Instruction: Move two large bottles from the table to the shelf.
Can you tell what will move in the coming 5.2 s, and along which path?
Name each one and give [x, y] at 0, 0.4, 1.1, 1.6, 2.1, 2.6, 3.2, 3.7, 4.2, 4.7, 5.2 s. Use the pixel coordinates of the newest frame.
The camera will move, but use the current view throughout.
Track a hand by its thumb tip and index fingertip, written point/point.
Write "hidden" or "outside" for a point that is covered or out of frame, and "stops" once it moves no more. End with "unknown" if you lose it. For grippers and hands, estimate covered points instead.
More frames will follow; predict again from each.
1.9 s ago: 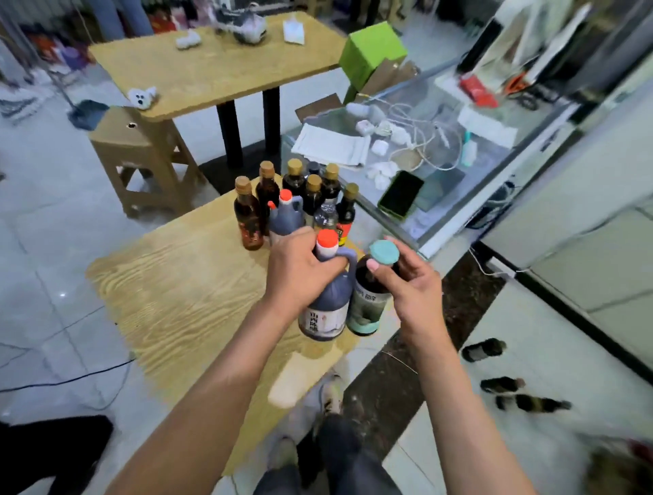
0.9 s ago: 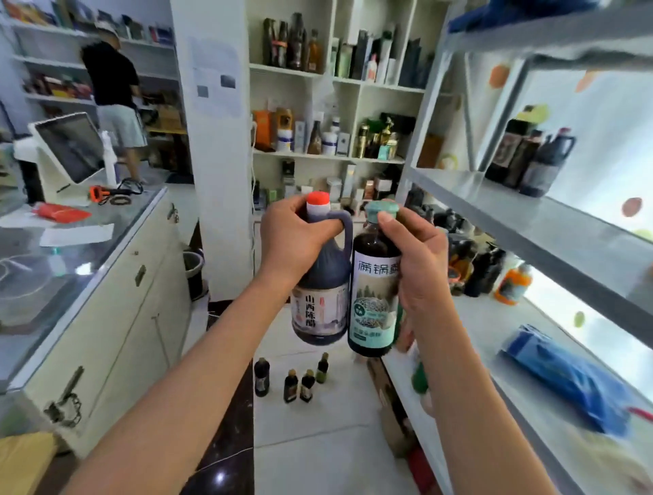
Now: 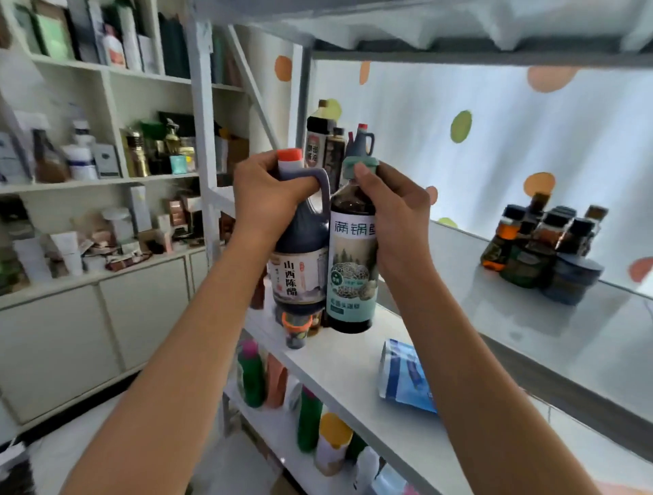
dark vinegar jug with red cap: [299, 243] [290, 174] [307, 170] [307, 171] [297, 163] [296, 153] stops
sauce bottle with teal cap: [353, 250] [321, 189] [336, 184] [340, 184] [327, 172] [319, 162] stops
left hand: [321, 181]/[309, 172] [316, 138]/[307, 125] [325, 160]/[300, 133] [320, 202]/[296, 174] [307, 190]/[287, 167] [305, 176]/[288, 160] [305, 175]/[290, 162] [304, 178]/[288, 164] [293, 191]/[280, 181] [273, 224]/[271, 214] [166, 350]/[142, 325]
right hand: [358, 173]/[350, 178] [334, 132]/[328, 130] [349, 143]/[347, 145] [324, 210]/[343, 189] [316, 193]/[330, 182] [309, 181]/[326, 176] [313, 182]/[324, 179] [316, 189]/[320, 189] [312, 199]/[324, 199] [290, 224]/[301, 214] [180, 352]/[180, 316]

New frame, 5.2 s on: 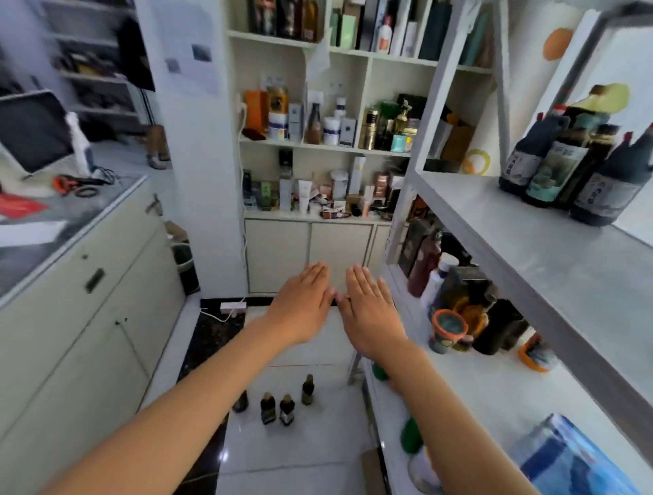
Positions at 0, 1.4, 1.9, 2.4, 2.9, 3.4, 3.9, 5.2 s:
amber sesame oil bottle with red label: hidden outside outside outside outside hidden outside [490, 237]
dark vinegar jug with red cap: hidden outside outside outside outside outside outside [549, 262]
right hand: [340, 293]/[350, 267] outside outside outside outside outside outside [605, 169]/[623, 205]

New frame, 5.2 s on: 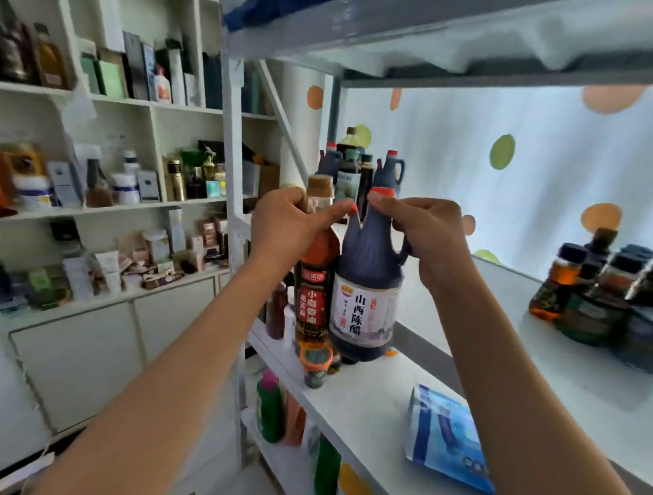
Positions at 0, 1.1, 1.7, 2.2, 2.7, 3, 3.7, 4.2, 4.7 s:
amber sesame oil bottle with red label: [316, 274] [306, 181] [316, 182] [310, 172] [312, 171] [310, 169] [311, 176] [311, 176] hidden
dark vinegar jug with red cap: [367, 283] [339, 198] [349, 198] [360, 190] [359, 188] [360, 189] [363, 191] [363, 191] hidden
left hand: [353, 200]/[305, 225] [329, 170]/[326, 163] [325, 228]/[316, 210] [322, 212]/[306, 197] [321, 212]/[307, 198] [321, 211]/[306, 199] [302, 249]/[311, 246] [151, 373]/[148, 323] unknown
right hand: [375, 195]/[396, 221] [351, 162]/[351, 171] [335, 220]/[366, 194] [349, 209]/[376, 186] [348, 207]/[375, 192] [346, 217]/[370, 210] [316, 254]/[330, 246] [184, 360]/[190, 322] outside

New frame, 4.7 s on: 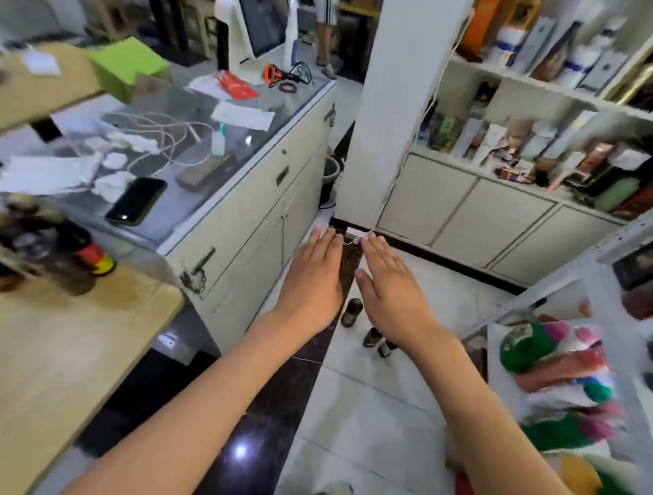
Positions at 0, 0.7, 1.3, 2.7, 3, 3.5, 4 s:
amber sesame oil bottle with red label: hidden outside outside outside outside [137, 267] [434, 327]
gray-black bottle with gold lettering: [56, 265] [56, 265] [53, 270] [56, 298] [79, 303] [212, 273] [481, 339]
left hand: [334, 268]/[337, 225] outside outside outside outside [132, 197]/[132, 215] [543, 271]/[465, 269]
right hand: [359, 267]/[364, 233] outside [6, 234]/[17, 222] outside outside/[15, 248] [160, 227]/[177, 210] [541, 299]/[569, 279]

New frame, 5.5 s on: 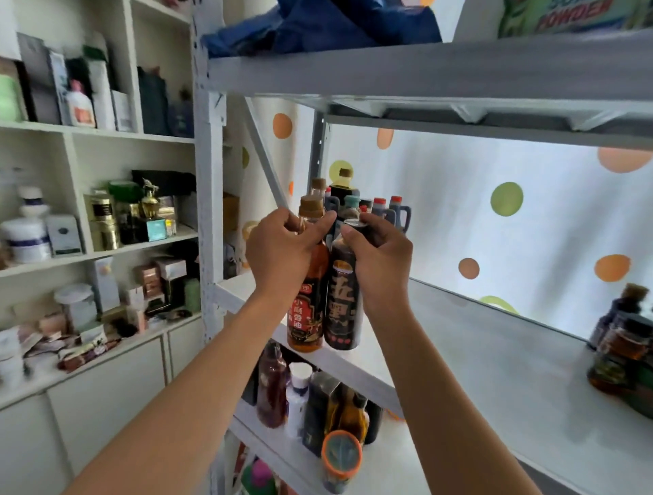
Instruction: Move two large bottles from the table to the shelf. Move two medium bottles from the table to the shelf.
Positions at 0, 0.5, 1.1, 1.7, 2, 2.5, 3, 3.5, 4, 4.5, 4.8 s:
amber sesame oil bottle with red label: [307, 281] [312, 265] [308, 262] [328, 249] [329, 240] [332, 238] [331, 235] [332, 236] [332, 236] hidden hidden
gray-black bottle with gold lettering: [344, 288] [343, 274] [342, 272] [356, 263] [358, 258] [357, 253] [355, 252] [353, 252] [353, 252] hidden hidden
left hand: [332, 207]/[304, 235] [336, 201]/[315, 221] [326, 286]/[305, 248] [338, 278]/[317, 254] [339, 267]/[322, 247] [341, 264]/[325, 251] [334, 273]/[325, 265] [316, 307]/[314, 314] [277, 411]/[270, 376] outside unknown
right hand: [344, 226]/[352, 212] [346, 223]/[353, 213] [333, 278]/[353, 233] [342, 289]/[356, 269] [345, 280]/[362, 264] [347, 276]/[367, 266] [350, 285]/[362, 269] [334, 321]/[343, 318] [308, 431]/[313, 385] outside unknown

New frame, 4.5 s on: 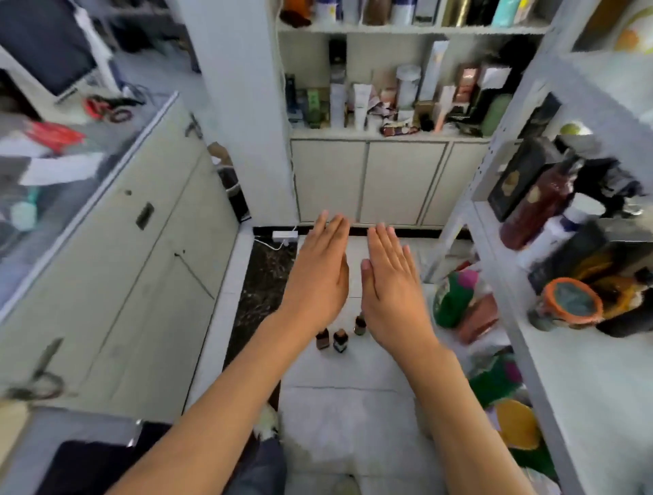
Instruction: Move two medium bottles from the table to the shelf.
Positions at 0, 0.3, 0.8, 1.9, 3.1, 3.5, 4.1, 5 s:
square soy sauce bottle with white and green label: hidden outside outside outside outside outside outside [253, 223]
dark vinegar bottle with red and yellow label: hidden outside outside outside outside outside outside [291, 222]
left hand: [340, 250]/[341, 212] [148, 311]/[141, 262] outside outside outside outside outside [233, 113]/[239, 99]
right hand: [367, 258]/[373, 223] [182, 305]/[184, 265] outside outside outside outside outside [261, 135]/[254, 117]

